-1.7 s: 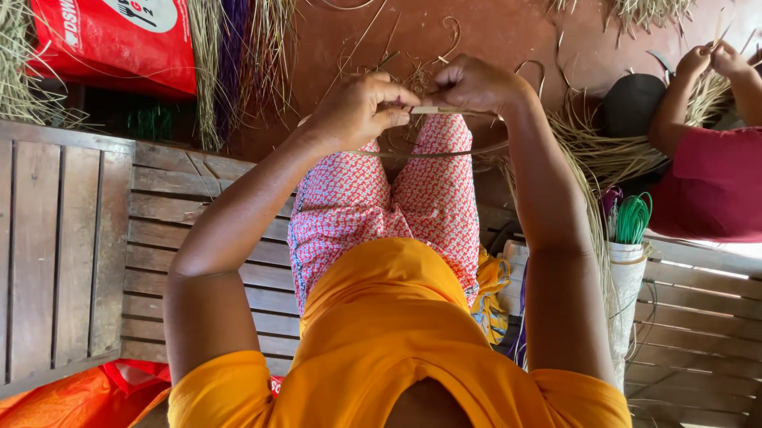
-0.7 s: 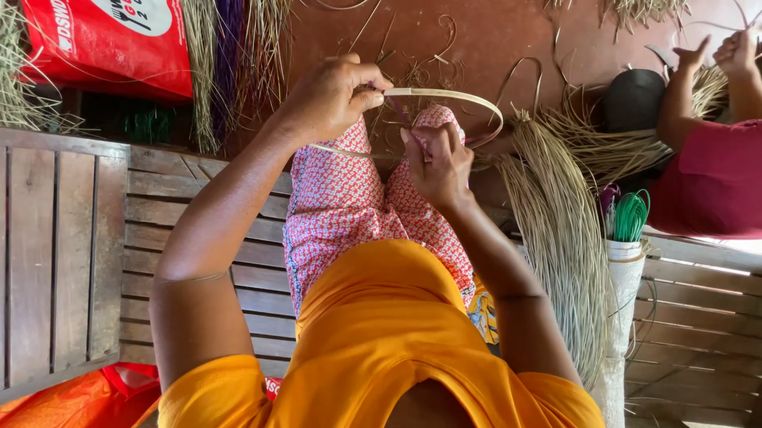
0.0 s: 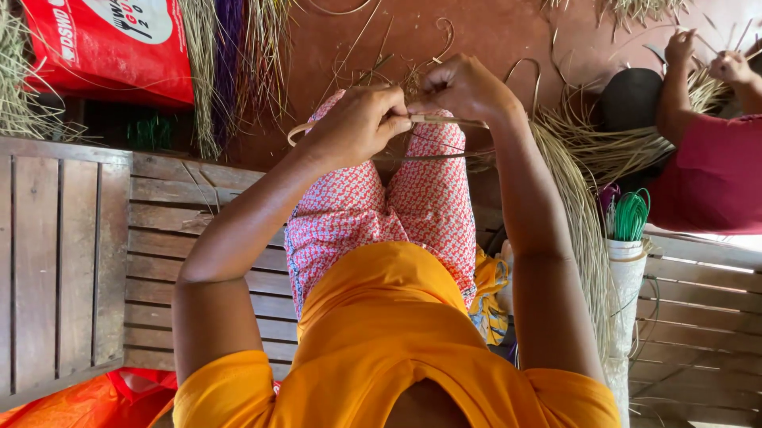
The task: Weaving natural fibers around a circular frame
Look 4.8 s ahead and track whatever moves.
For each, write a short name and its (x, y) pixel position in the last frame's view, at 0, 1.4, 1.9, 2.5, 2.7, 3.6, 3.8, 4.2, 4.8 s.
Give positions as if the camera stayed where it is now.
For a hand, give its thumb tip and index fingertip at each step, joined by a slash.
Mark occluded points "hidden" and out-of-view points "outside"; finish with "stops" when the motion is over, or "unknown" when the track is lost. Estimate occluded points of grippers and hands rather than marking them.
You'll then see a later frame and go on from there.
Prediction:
purple fiber strip: (412, 118) (413, 117) (416, 108) (421, 93) (424, 81) (430, 69) (435, 100) (396, 129) (404, 116)
left hand: (412, 126)/(405, 122) (405, 129)/(404, 117) (402, 92)/(401, 94) (415, 124)/(411, 122) (414, 126)/(420, 112) (404, 145)/(401, 142) (403, 147)/(402, 138) (392, 132)/(397, 131) (398, 115)/(397, 118)
right hand: (409, 108)/(447, 101) (461, 105)/(474, 110) (540, 83)/(567, 74) (408, 65)/(422, 62) (407, 86)/(428, 82) (409, 62)/(435, 62) (401, 110)/(426, 104) (455, 94)/(472, 99) (408, 122)/(403, 124)

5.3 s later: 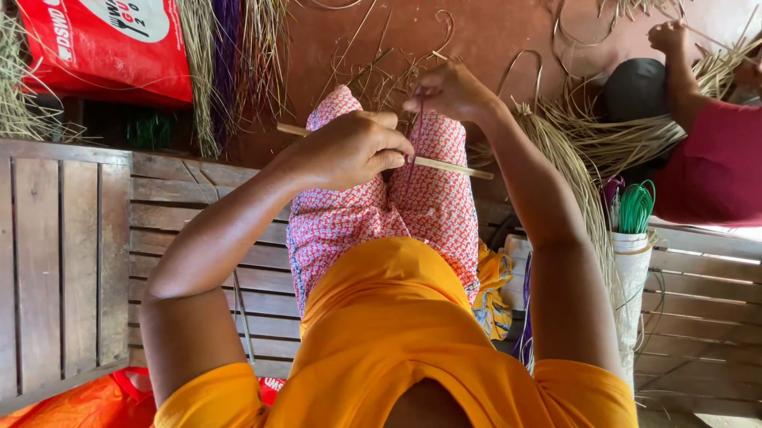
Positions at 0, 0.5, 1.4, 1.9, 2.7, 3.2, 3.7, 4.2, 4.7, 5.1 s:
thin bamboo hoop: (387, 152) (392, 142) (392, 144) (400, 136) (393, 148) (392, 142) (389, 153) (397, 143) stops
purple fiber strip: (418, 133) (398, 140) (412, 107) (410, 91) (391, 112) (402, 108) (361, 135) (398, 109) (387, 149) (387, 103)
left hand: (403, 159)/(412, 156) (402, 116)/(405, 119) (415, 122)/(394, 115) (383, 112)/(391, 52) (336, 115)/(317, 119) (390, 125)/(399, 125) (380, 106)/(370, 108) (343, 95)/(336, 81) (380, 118)/(392, 124) (372, 91)/(372, 98)
right hand: (409, 103)/(418, 101) (430, 124)/(440, 131) (433, 27)/(464, 51) (414, 90)/(421, 96) (420, 115)/(401, 107) (413, 100)/(418, 103) (397, 134)/(389, 116) (407, 109)/(407, 105) (410, 107)/(404, 116) (402, 102)/(404, 100)

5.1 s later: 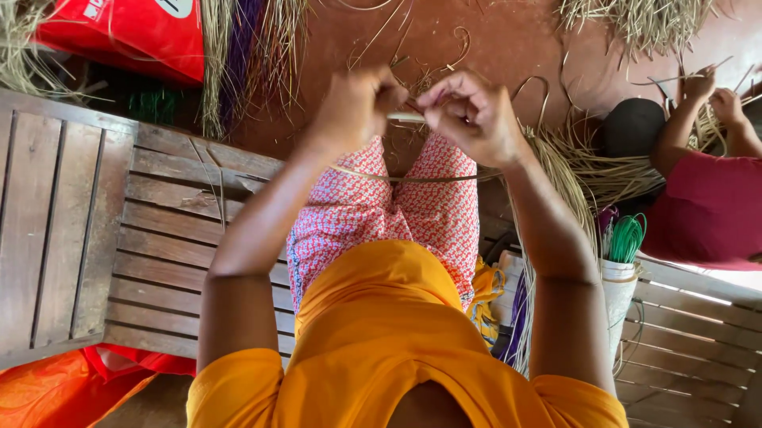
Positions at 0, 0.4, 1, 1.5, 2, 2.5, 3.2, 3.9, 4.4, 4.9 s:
thin bamboo hoop: (419, 147) (422, 141) (425, 144) (423, 148) (427, 146) (425, 150) (426, 149) (424, 150) (421, 133) (415, 127)
purple fiber strip: (414, 105) (432, 105) (412, 138) (375, 79) (429, 112) (360, 56) (398, 169) (399, 115) (410, 89) (394, 107)
left hand: (399, 92)/(398, 99) (349, 87)/(334, 78) (431, 106)/(428, 107) (377, 117)/(366, 121) (423, 125)/(437, 123) (400, 120)/(385, 121) (411, 114)/(413, 118) (385, 120)/(387, 124) (400, 94)/(392, 84) (386, 83)/(374, 89)
right hand: (432, 105)/(433, 103) (435, 109)/(442, 90) (454, 105)/(445, 85) (427, 121)/(417, 111) (438, 107)/(438, 107) (433, 120)/(411, 114) (424, 119)/(423, 115) (396, 143)/(398, 135) (406, 138)/(407, 145) (462, 217)/(461, 217)

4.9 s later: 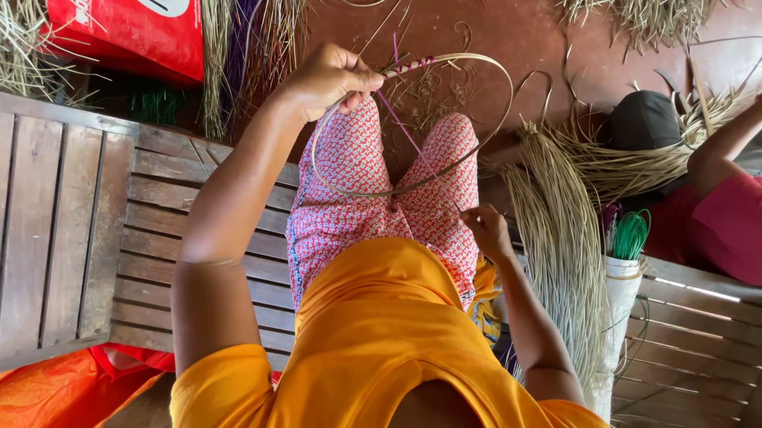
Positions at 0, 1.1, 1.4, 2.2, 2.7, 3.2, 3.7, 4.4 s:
thin bamboo hoop: (412, 125) (422, 129) (420, 128) (422, 133) (428, 131) (430, 130) stops
purple fiber strip: (391, 105) (423, 95) (422, 94) (450, 100) (457, 96) (454, 103) (448, 114) (456, 96)
left hand: (382, 81)/(370, 87) (400, 95)/(404, 108) (394, 100)/(396, 111) (414, 122)/(411, 116) (408, 120)/(413, 112) (411, 125)/(418, 113) (414, 106)/(417, 116) (415, 103)/(416, 104)
right hand: (462, 214)/(462, 215) (627, 143)/(664, 150) (634, 111)/(649, 101) (459, 78)/(472, 79) (467, 72)/(479, 74) (461, 77)/(473, 81) (429, 104)/(440, 93) (421, 118)/(423, 115)

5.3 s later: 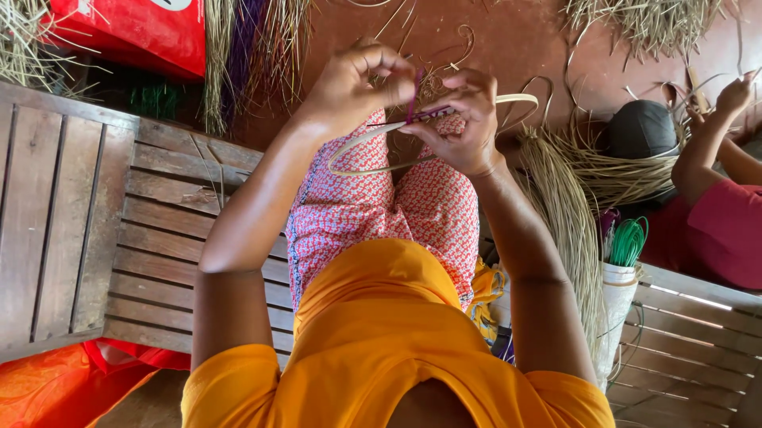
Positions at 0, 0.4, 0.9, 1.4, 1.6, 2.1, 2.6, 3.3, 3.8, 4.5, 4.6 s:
thin bamboo hoop: (431, 136) (436, 132) (445, 121) (441, 114) (422, 90) (392, 78) (405, 91) (483, 69) (459, 122) (460, 64) (462, 65)
purple fiber strip: (417, 107) (424, 104) (363, 112) (451, 84) (446, 86) (403, 100) (382, 54) (431, 187) (523, 50) outside outside
left hand: (412, 97)/(403, 75) (359, 124)/(364, 134) (217, 149)/(221, 156) (279, 135)/(229, 115) (398, 137)/(402, 123) (400, 83)/(404, 82) (419, 89)/(417, 99) (413, 126)/(414, 132) (421, 40)/(433, 36) (334, 24)/(359, 41) (339, 22)/(354, 45)
right hand: (405, 127)/(432, 103) (411, 116)/(451, 86) (444, 93)/(502, 55) (443, 91)/(488, 66) (441, 96)/(483, 75) (446, 111)/(450, 107) (431, 104)/(427, 93) (486, 69)/(474, 77) (547, 55)/(527, 57) (561, 108)/(546, 120) (562, 107)/(546, 121)

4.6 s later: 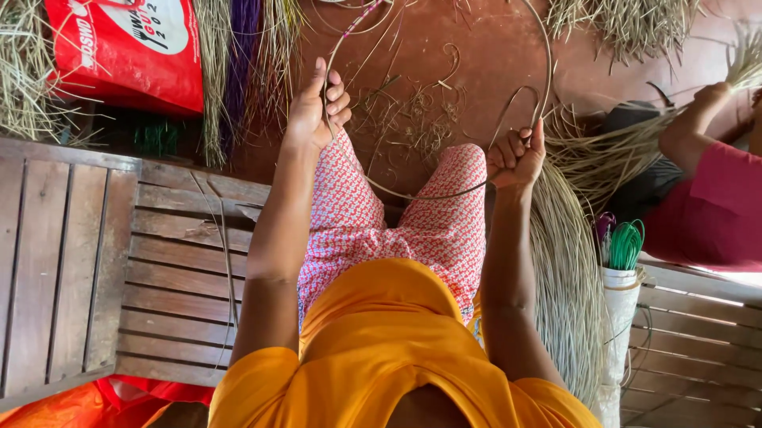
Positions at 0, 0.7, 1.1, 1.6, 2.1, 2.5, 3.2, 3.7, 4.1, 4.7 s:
thin bamboo hoop: (438, 89) (425, 104) (400, 84) (389, 64) (408, 174) (446, 66) (443, 129) (451, 131) (454, 109) (452, 85)
purple fiber strip: (362, 17) hidden hidden hidden hidden hidden (378, 66) (385, 82) (361, 65) (346, 48)
left hand: (318, 61)/(334, 80) (421, 218)/(420, 215) (391, 202)/(397, 195) (395, 184)/(401, 180) (416, 97)/(413, 75) (338, 73)/(350, 71) (357, 71)/(369, 94) (371, 91)/(379, 106) (350, 73)/(363, 88) (337, 65)/(355, 77)
right hand: (541, 120)/(526, 134) (540, 68)/(526, 60) (512, 88)/(506, 59) (495, 106)/(510, 40) (471, 105)/(451, 82) (537, 134)/(518, 138) (546, 164)/(521, 184) (570, 147)/(543, 165) (578, 129)/(549, 150) (576, 119)/(548, 136)

